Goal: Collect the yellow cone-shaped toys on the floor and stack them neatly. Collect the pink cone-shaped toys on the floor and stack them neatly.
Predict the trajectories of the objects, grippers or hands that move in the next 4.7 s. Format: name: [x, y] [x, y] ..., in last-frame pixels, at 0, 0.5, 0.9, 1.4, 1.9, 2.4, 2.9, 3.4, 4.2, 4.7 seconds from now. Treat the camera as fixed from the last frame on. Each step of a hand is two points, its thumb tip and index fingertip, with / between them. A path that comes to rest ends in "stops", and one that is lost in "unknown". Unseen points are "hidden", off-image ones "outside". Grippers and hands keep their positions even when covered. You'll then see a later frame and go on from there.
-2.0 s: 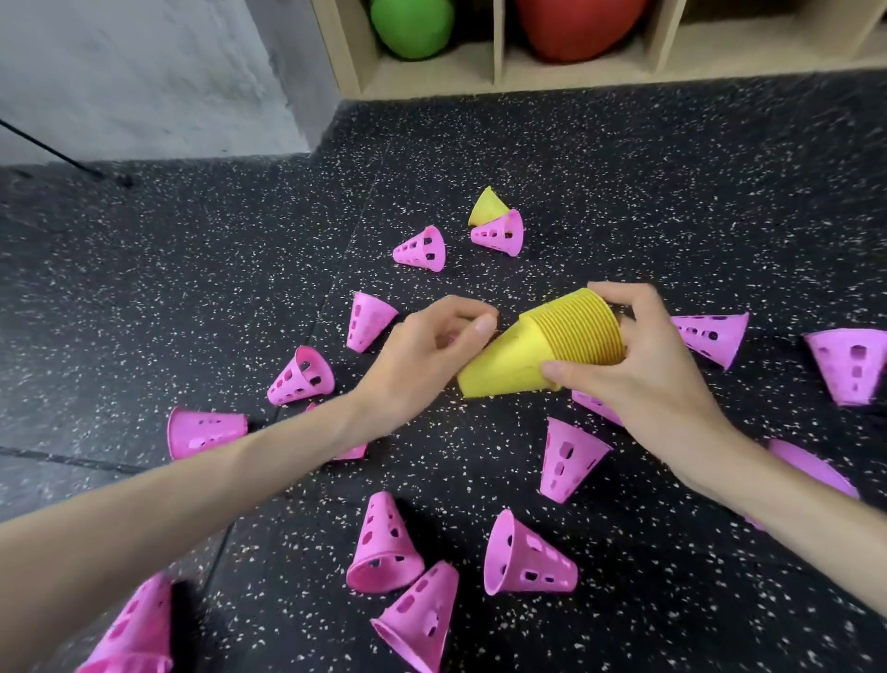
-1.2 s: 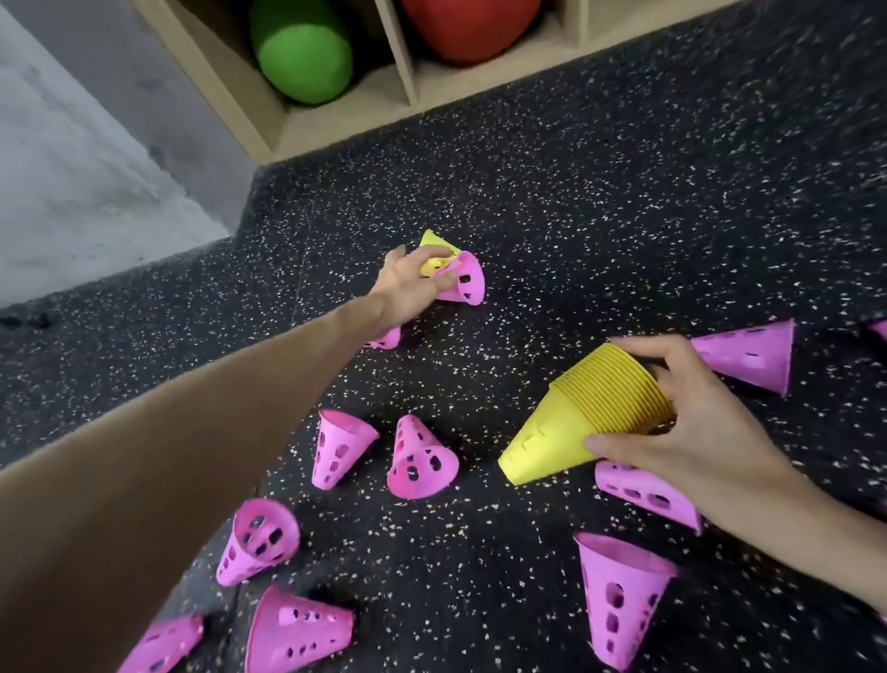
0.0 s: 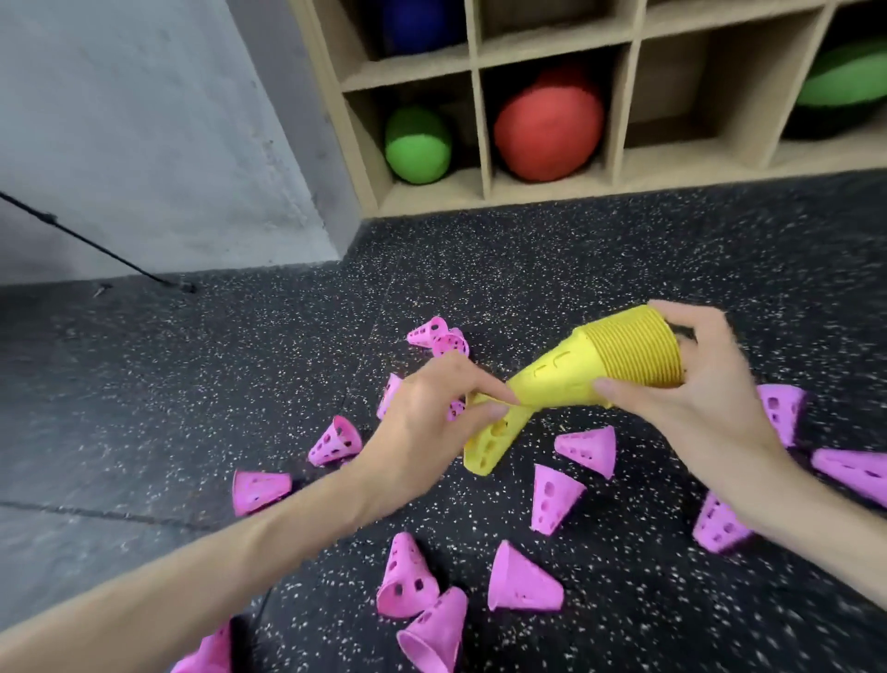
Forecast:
stack of yellow cones: [603, 361] hidden hidden hidden outside outside outside outside stops

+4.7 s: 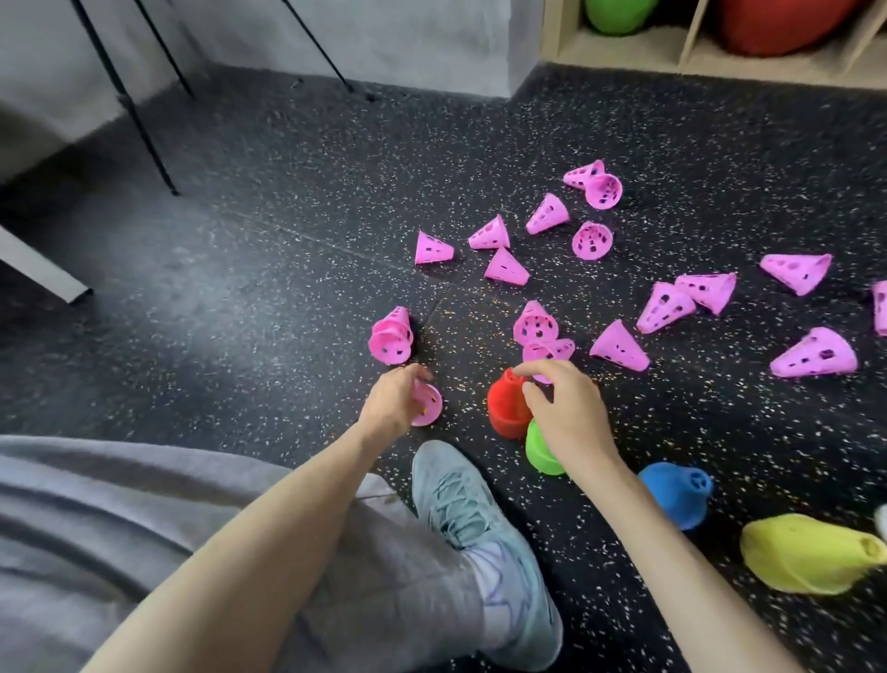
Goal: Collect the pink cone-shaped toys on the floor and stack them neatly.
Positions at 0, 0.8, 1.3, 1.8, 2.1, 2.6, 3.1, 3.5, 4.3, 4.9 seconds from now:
pink perforated cone: [425, 402] [442, 397] [469, 331] [492, 345] [489, 360] [475, 372] [484, 369] [607, 304] [657, 304] [694, 334]
pink perforated cone: [391, 336] [391, 336] [391, 336] [391, 336] [391, 336] [397, 331] [415, 305] [513, 218] hidden hidden
left hand: [415, 407]/[426, 379] [430, 398]/[438, 372] [465, 337]/[461, 297] [455, 330]/[446, 290] [402, 327]/[392, 301] [399, 339]/[390, 327] [426, 315]/[412, 318] [520, 246]/[507, 252] [665, 345]/[621, 266] [570, 336]/[573, 314]
right hand: [529, 385]/[511, 373] [560, 383]/[538, 370] [515, 344]/[511, 340] [519, 351]/[517, 353] [506, 372]/[509, 374] [486, 387]/[489, 390] [496, 386]/[500, 389] [608, 323]/[610, 333] [686, 336]/[665, 337] [712, 356]/[700, 362]

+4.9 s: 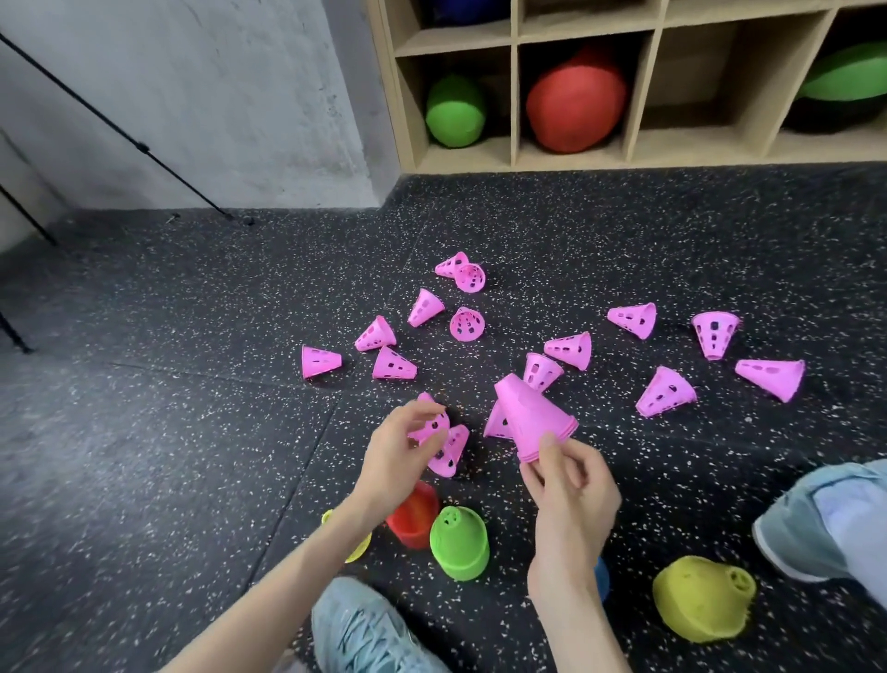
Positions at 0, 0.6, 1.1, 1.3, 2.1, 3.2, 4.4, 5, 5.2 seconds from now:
pink perforated cone: [534, 418] [525, 435] [516, 441] [518, 439] [403, 421] [387, 458] [419, 473] [371, 448] [367, 451]
pink perforated cone: [449, 450] [449, 447] [452, 460] [447, 454] [370, 404] hidden hidden hidden hidden
pink perforated cone: [498, 422] [498, 422] [498, 422] [498, 422] [498, 422] [498, 422] [476, 392] [368, 418] hidden
left hand: [443, 434]/[442, 411] [447, 461]/[438, 436] [452, 453]/[432, 437] [446, 451]/[430, 434] [394, 422]/[360, 349] [411, 450]/[374, 421] [440, 464]/[404, 433] [389, 434]/[340, 400] [386, 436]/[342, 402]
right hand: [551, 436]/[545, 443] [536, 453]/[534, 461] [526, 462]/[525, 470] [531, 458]/[529, 466] [435, 440]/[430, 440] [479, 391]/[466, 388] [493, 374]/[485, 380] [379, 411]/[374, 422] [374, 413]/[362, 426]

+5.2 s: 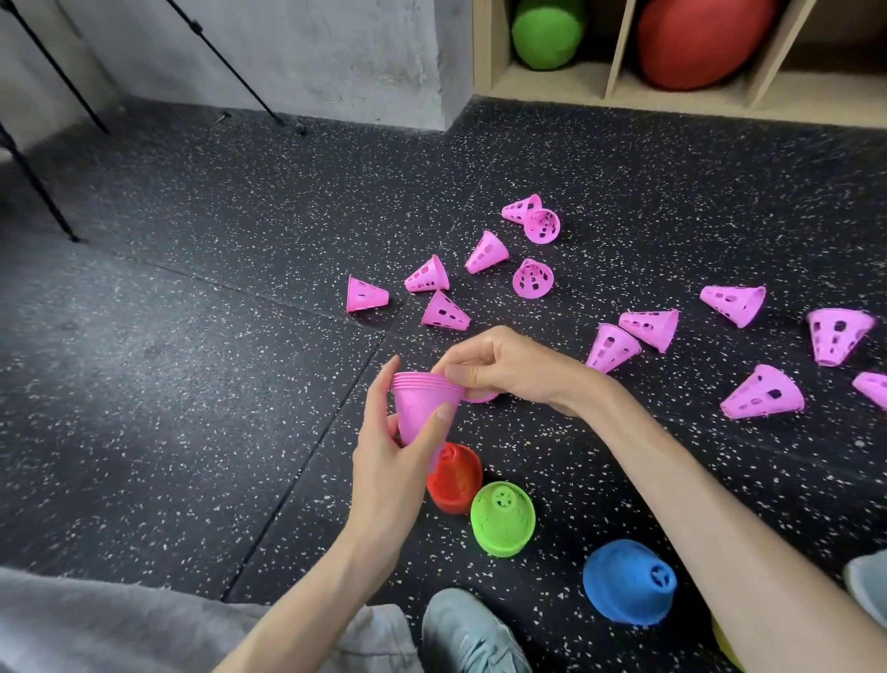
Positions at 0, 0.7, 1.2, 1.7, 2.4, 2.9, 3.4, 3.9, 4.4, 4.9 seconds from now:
pink perforated cone: [424, 412] [417, 409] [425, 412] [428, 414] [433, 405] [447, 417] [470, 427] [474, 433] [501, 440] [532, 478]
pink perforated cone: [481, 394] [476, 373] [487, 374] [463, 347] [437, 377] hidden hidden hidden hidden hidden
pink perforated cone: [611, 347] [611, 347] [611, 347] [611, 347] [611, 347] [611, 347] [611, 349] [589, 372] [545, 395] hidden
left hand: [450, 401]/[402, 351] [439, 398]/[395, 355] [447, 406]/[409, 360] [452, 414]/[415, 368] [457, 406]/[410, 353] [469, 424]/[430, 366] [488, 441]/[460, 375] [495, 446]/[464, 379] [527, 460]/[492, 376] [554, 510]/[531, 417]
right hand: [437, 370]/[421, 383] [500, 398]/[470, 360] [508, 382]/[495, 369] [495, 339]/[482, 310] [462, 379]/[439, 367] [537, 345]/[518, 329] [620, 369]/[606, 337] [610, 368]/[603, 345] [566, 396]/[551, 370] [590, 468]/[557, 446]

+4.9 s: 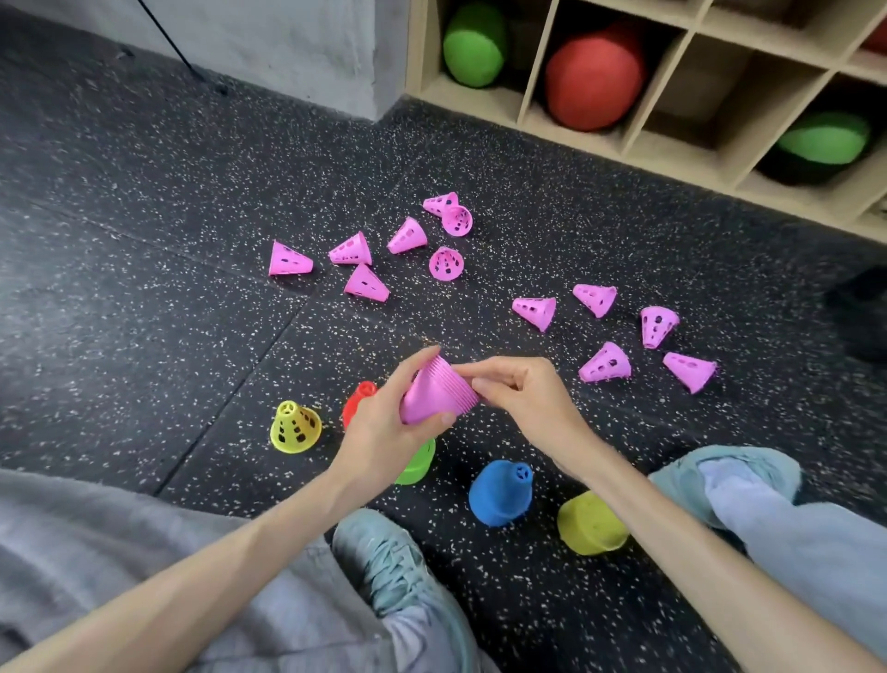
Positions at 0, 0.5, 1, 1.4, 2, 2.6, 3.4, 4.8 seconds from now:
pink perforated cone: [437, 393] [454, 406] [456, 409] [456, 413] [443, 399] [411, 374] [459, 333] [498, 292]
pink perforated cone: [606, 364] [606, 364] [603, 362] [576, 374] [475, 358] hidden hidden hidden
pink perforated cone: [366, 284] [366, 284] [366, 284] [366, 284] [366, 284] [366, 284] [366, 284] [426, 355]
left hand: [451, 416]/[439, 347] [467, 433]/[451, 368] [470, 434]/[455, 370] [466, 436]/[455, 372] [456, 423]/[434, 359] [429, 393]/[399, 329] [373, 309]/[367, 297] [435, 326]/[449, 329]
right hand: [478, 385]/[456, 368] [579, 376]/[569, 365] [598, 387]/[589, 369] [594, 385]/[582, 372] [502, 360]/[486, 333] [444, 366]/[424, 348] [465, 336]/[474, 312] [514, 293]/[528, 260]

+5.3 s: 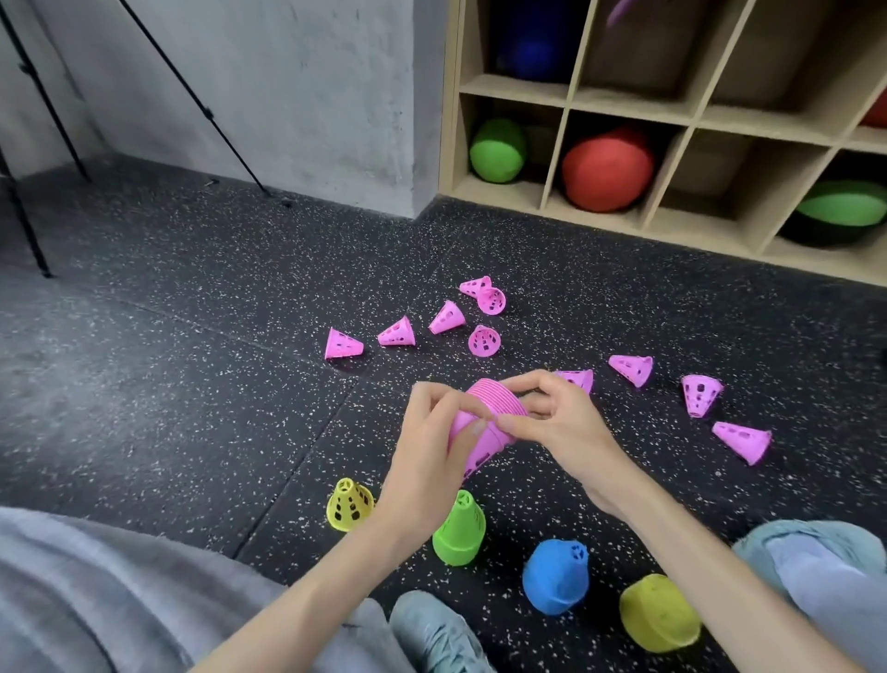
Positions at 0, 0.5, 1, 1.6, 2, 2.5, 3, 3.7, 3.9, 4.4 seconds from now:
pink perforated cone: [492, 412] [465, 438] [467, 445] [482, 454] [481, 455] [509, 465] [608, 500] [855, 553] [865, 556] [886, 578]
pink perforated cone: [577, 380] [577, 380] [577, 380] [571, 381] [554, 397] [538, 428] hidden hidden hidden hidden
left hand: [479, 422]/[488, 416] [472, 427]/[465, 390] [479, 441]/[463, 409] [495, 454]/[478, 419] [499, 451]/[480, 419] [527, 464]/[510, 419] [622, 500]/[614, 448] [861, 509]/[848, 511] [818, 485]/[812, 480] [766, 478]/[773, 451]
right hand: [493, 421]/[496, 389] [484, 423]/[474, 407] [542, 402]/[532, 385] [563, 403]/[567, 379] [576, 399]/[566, 378] [558, 430]/[543, 407] [635, 507]/[627, 466] [878, 567]/outside [882, 572]/outside outside

